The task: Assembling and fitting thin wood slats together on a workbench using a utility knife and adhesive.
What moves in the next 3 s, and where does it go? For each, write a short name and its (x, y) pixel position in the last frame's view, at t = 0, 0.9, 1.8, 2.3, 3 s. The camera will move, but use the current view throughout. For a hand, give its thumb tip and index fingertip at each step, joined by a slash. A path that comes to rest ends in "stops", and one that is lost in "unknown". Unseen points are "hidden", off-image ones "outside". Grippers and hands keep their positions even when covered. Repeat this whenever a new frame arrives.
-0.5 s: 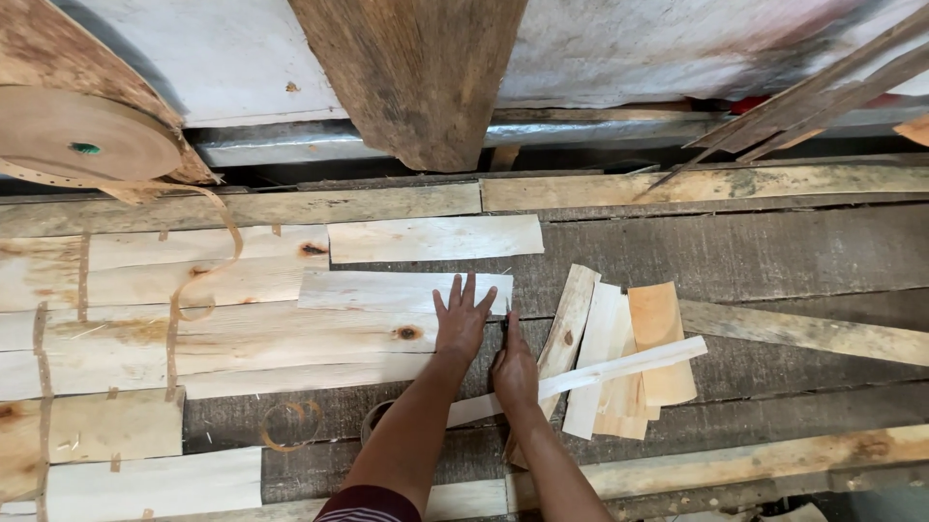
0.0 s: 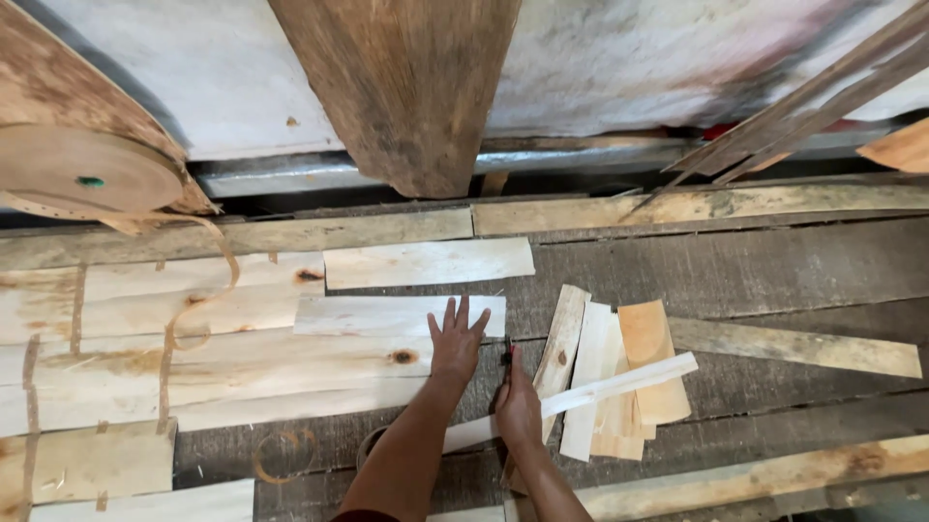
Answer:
utility knife: (508, 355) (502, 319) (498, 332) (499, 347) (503, 325)
right hand: (510, 380)/(521, 343) (503, 343)/(510, 310) (501, 349)/(508, 315) (500, 367)/(507, 330) (506, 346)/(512, 312)

